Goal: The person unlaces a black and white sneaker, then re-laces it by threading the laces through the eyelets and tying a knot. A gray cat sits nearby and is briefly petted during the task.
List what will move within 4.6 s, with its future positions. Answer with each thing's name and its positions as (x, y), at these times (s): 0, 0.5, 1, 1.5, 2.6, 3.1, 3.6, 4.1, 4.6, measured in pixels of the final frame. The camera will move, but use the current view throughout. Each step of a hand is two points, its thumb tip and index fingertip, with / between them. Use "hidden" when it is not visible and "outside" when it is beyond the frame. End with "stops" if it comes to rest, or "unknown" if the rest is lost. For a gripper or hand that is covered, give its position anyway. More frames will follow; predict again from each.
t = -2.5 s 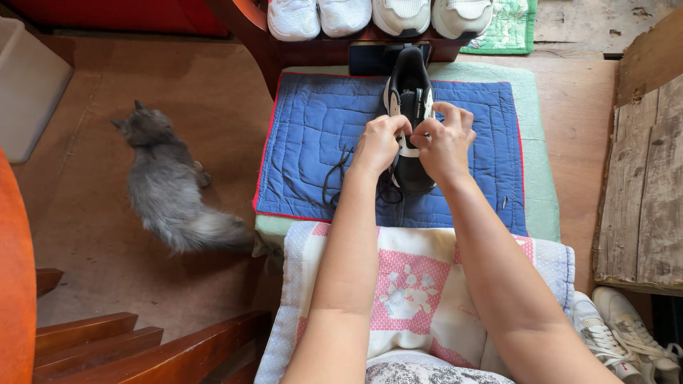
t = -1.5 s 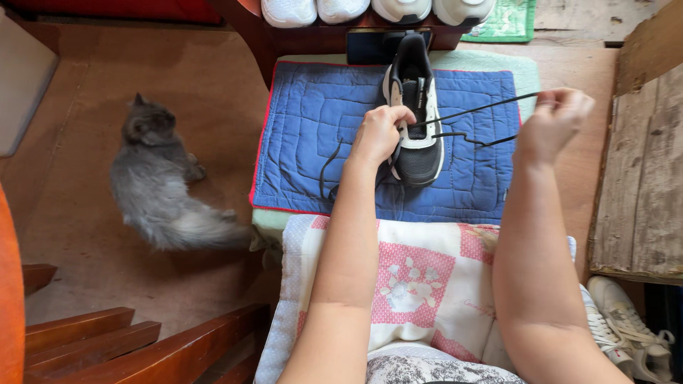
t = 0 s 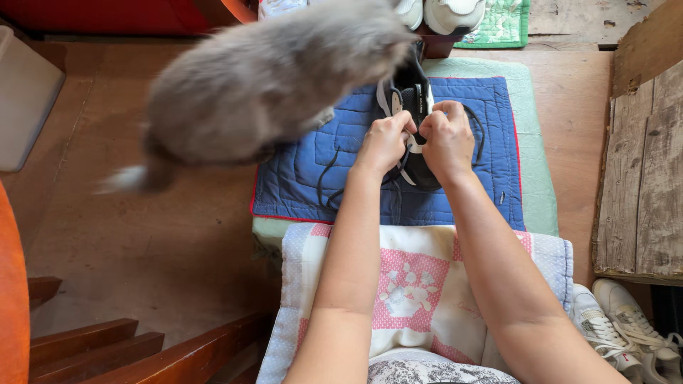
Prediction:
black and white sneaker: (414, 115) (416, 112) (419, 123) (418, 121) (415, 132) (418, 130) (419, 141) (403, 145) (348, 150)
black shoelace: (403, 160) (460, 109) (439, 133) (326, 182) stops
left hand: (410, 131)/(411, 128) (412, 134)/(408, 128) (410, 136)/(413, 127) (411, 152)/(411, 139) (395, 152)/(396, 142) (405, 154)/(396, 147) (409, 163)/(395, 154) (385, 177)/(375, 161) (340, 173)/(331, 168)
right hand: (426, 130)/(427, 129) (437, 128)/(436, 125) (452, 141)/(440, 129) (423, 156)/(423, 143) (426, 156)/(423, 141) (419, 163)/(437, 114) (419, 172)/(443, 142) (404, 186)/(439, 134) (393, 179)/(389, 152)

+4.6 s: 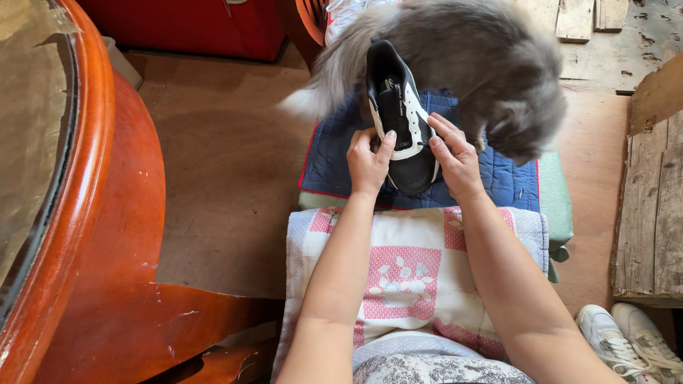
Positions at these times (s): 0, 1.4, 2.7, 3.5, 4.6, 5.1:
black and white sneaker: (399, 117) (419, 157) (417, 153) (389, 140) (406, 144) (408, 146)
black shoelace: (364, 164) (364, 164) (364, 164) (412, 157) hidden hidden
left hand: (392, 133)/(382, 134) (418, 176)/(401, 150) (403, 177)/(390, 150) (387, 158)/(373, 150) (400, 132)/(413, 110) (419, 124)/(413, 101)
right hand: (432, 141)/(430, 122) (426, 110)/(432, 105) (440, 120)/(439, 130) (411, 154)/(411, 147) (419, 141)/(411, 123) (422, 136)/(419, 118)

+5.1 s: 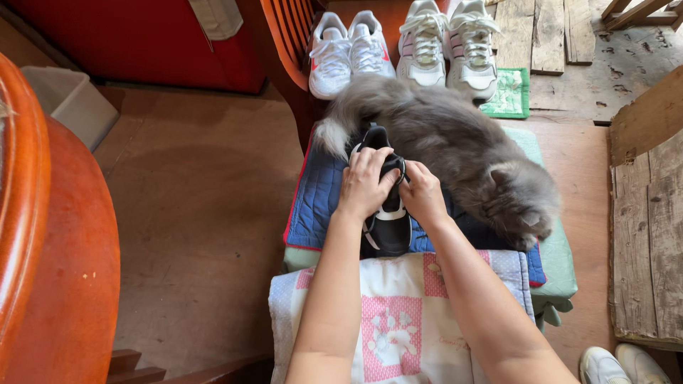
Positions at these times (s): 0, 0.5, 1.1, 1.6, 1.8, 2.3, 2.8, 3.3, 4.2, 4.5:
black and white sneaker: (387, 192) (385, 190) (375, 181) (371, 177) (370, 177) (371, 178) (373, 175) (366, 176) (370, 183) (370, 183)
black shoelace: hidden hidden (419, 219) (393, 196) (394, 195) (394, 199) (398, 203) (418, 210) (466, 166) (444, 156)
left hand: (398, 171)/(390, 147) (388, 156)/(385, 151) (364, 150)/(369, 147) (369, 197)/(359, 197) (362, 193)/(355, 194) (361, 197)/(355, 200) (390, 191)/(402, 174) (394, 185)/(396, 180) (450, 147)/(446, 148) (373, 118)/(369, 125)
right hand: (402, 179)/(398, 161) (395, 178)/(395, 160) (399, 188)/(398, 181) (394, 193)/(397, 187) (394, 191)/(396, 189) (394, 193)/(398, 195) (399, 190)/(390, 192) (432, 199)/(435, 208) (465, 163)/(454, 158) (474, 168)/(468, 176)

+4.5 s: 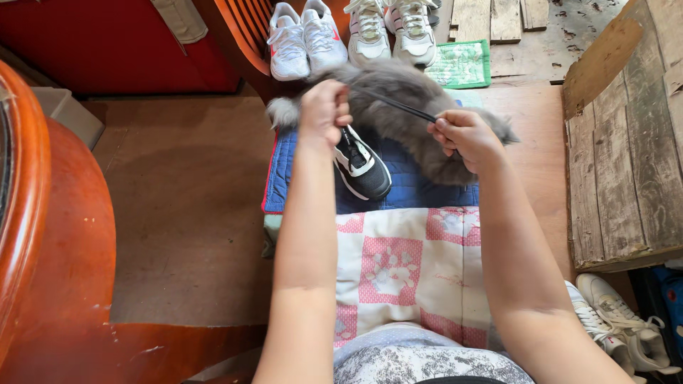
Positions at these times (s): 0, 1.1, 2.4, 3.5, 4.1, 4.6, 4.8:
black shoelace: (403, 108) (402, 133) (402, 132) (407, 138) (423, 141) (400, 121) (427, 130)
left hand: (341, 86)/(338, 92) (389, 134)/(386, 137) (398, 129)/(402, 137) (394, 137)/(394, 145) (383, 144)/(382, 151) (376, 133)/(378, 142) (392, 134)/(394, 140)
right hand: (437, 121)/(432, 130) (415, 127)/(412, 127) (406, 127)/(405, 117) (425, 119)/(420, 124) (432, 105)/(424, 114) (424, 108)/(416, 112) (444, 92)/(432, 106)

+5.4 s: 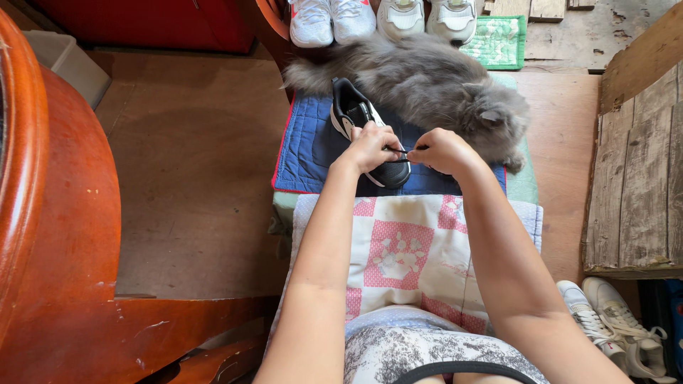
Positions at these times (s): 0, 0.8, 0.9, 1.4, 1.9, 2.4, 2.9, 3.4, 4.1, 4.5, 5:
black shoelace: (407, 156) (396, 157) (408, 175) (412, 195) (401, 186) (393, 183) (388, 184) (386, 185) (382, 182) (380, 180) (390, 175)
left hand: (398, 156)/(398, 152) (390, 156)/(393, 140) (384, 157)/(386, 133) (362, 153)/(370, 133) (393, 148)/(389, 155) (374, 139)/(368, 133) (360, 135)/(359, 142) (369, 135)/(367, 138) (370, 143)/(369, 147) (370, 148)/(364, 153) (392, 142)/(386, 145)
right hand: (410, 155)/(418, 157) (399, 152)/(401, 166) (398, 161)/(401, 175) (396, 171)/(395, 178) (394, 169)/(397, 164) (400, 154)/(398, 149) (394, 161)/(402, 142) (387, 153)/(383, 148) (390, 147)/(382, 142) (392, 142)/(388, 142) (390, 156)/(392, 138)

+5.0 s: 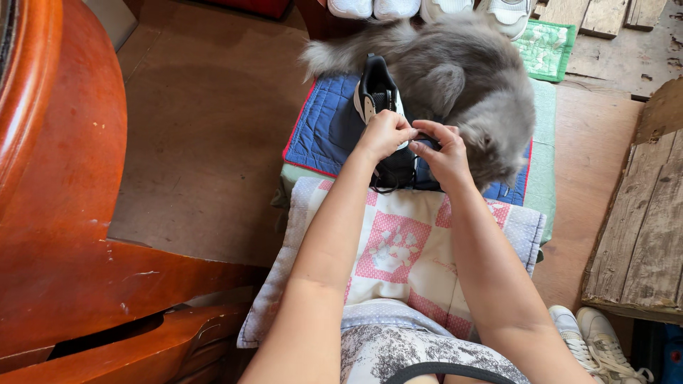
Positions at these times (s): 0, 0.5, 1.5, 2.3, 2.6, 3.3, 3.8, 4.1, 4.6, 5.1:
black shoelace: (407, 165) (413, 138) (407, 135) (461, 156) (463, 158) (467, 164) (466, 174) (464, 171) (431, 175) (424, 176)
left hand: (415, 133)/(408, 135) (397, 130)/(395, 131) (372, 129)/(370, 128) (371, 117)/(375, 111) (376, 126)/(390, 119) (376, 140)/(383, 128) (381, 138)/(377, 131) (377, 132)/(372, 130) (377, 124)/(367, 127) (370, 135)/(371, 134)
right hand: (411, 145)/(416, 127) (442, 127)/(441, 116) (431, 139)/(430, 130) (405, 128)/(404, 124) (399, 134)/(397, 129) (398, 137)/(394, 133) (392, 136)/(390, 134) (389, 137)/(387, 132) (406, 139)/(406, 135) (407, 138)/(410, 136)

